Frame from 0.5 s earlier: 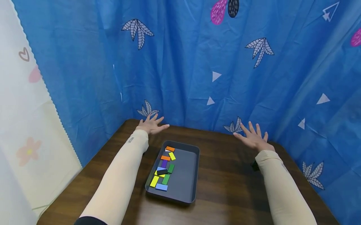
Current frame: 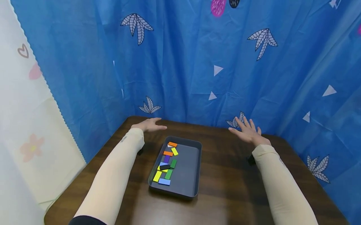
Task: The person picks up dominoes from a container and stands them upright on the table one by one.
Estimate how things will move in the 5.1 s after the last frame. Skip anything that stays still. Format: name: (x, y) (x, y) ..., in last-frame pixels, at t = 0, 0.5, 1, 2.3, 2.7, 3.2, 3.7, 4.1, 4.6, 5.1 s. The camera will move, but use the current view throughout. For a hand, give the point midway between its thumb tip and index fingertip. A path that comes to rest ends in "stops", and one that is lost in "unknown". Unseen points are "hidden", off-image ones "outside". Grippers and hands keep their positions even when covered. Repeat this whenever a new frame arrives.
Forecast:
yellow domino: (175, 151) (175, 151) (175, 151) (175, 151) (175, 151) (174, 151) (174, 151) (176, 150) (176, 144) (184, 140)
left hand: (162, 124) (158, 139) (161, 157) stops
right hand: (234, 123) (215, 122) (191, 135) (177, 150) (173, 152) (174, 154) (174, 155) (176, 153) (176, 147) (184, 143)

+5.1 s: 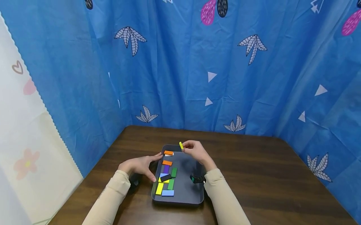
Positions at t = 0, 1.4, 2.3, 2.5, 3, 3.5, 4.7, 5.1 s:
yellow domino: (182, 146) (211, 152) (214, 157) (214, 158) (214, 159) stops
right hand: (181, 150) (211, 156) (215, 161) (215, 161) (215, 164) stops

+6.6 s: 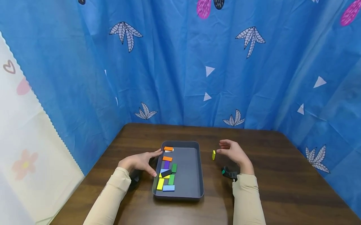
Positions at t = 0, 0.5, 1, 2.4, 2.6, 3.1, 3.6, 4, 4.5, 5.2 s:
green domino: (174, 168) (174, 168) (174, 168) (174, 167) (174, 167) (173, 167) (175, 162) (182, 153) (190, 146) (204, 139)
right hand: (218, 148) (201, 140) (178, 149) (172, 167) (172, 168) (171, 170) (172, 164) (179, 154) (187, 147) (201, 139)

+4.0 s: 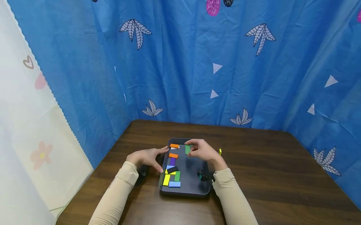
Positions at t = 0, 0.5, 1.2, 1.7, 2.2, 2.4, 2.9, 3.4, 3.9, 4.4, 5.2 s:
green domino: (188, 150) (197, 142) (211, 136) (219, 135) (226, 135) (226, 135) (231, 137) (232, 140) (229, 147) (226, 152) (223, 151)
right hand: (185, 151) (194, 144) (208, 137) (217, 135) (228, 131) (228, 131) (231, 134) (232, 138) (229, 146) (225, 151) (223, 151)

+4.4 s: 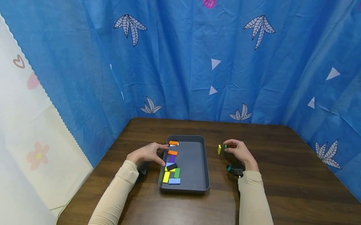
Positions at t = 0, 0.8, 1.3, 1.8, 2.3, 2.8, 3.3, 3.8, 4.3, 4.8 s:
right hand: (225, 148) (223, 148) (228, 144) (218, 133) (205, 129) (182, 139) (172, 153) (171, 161) (171, 165) (173, 168)

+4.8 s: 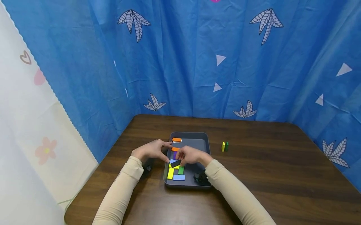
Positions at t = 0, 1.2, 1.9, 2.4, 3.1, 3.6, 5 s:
black domino: (175, 164) (178, 152) (192, 141) (208, 135) (226, 133) (233, 136) (232, 145)
right hand: (178, 165) (180, 154) (195, 139) (212, 133) (228, 129) (234, 131) (232, 144)

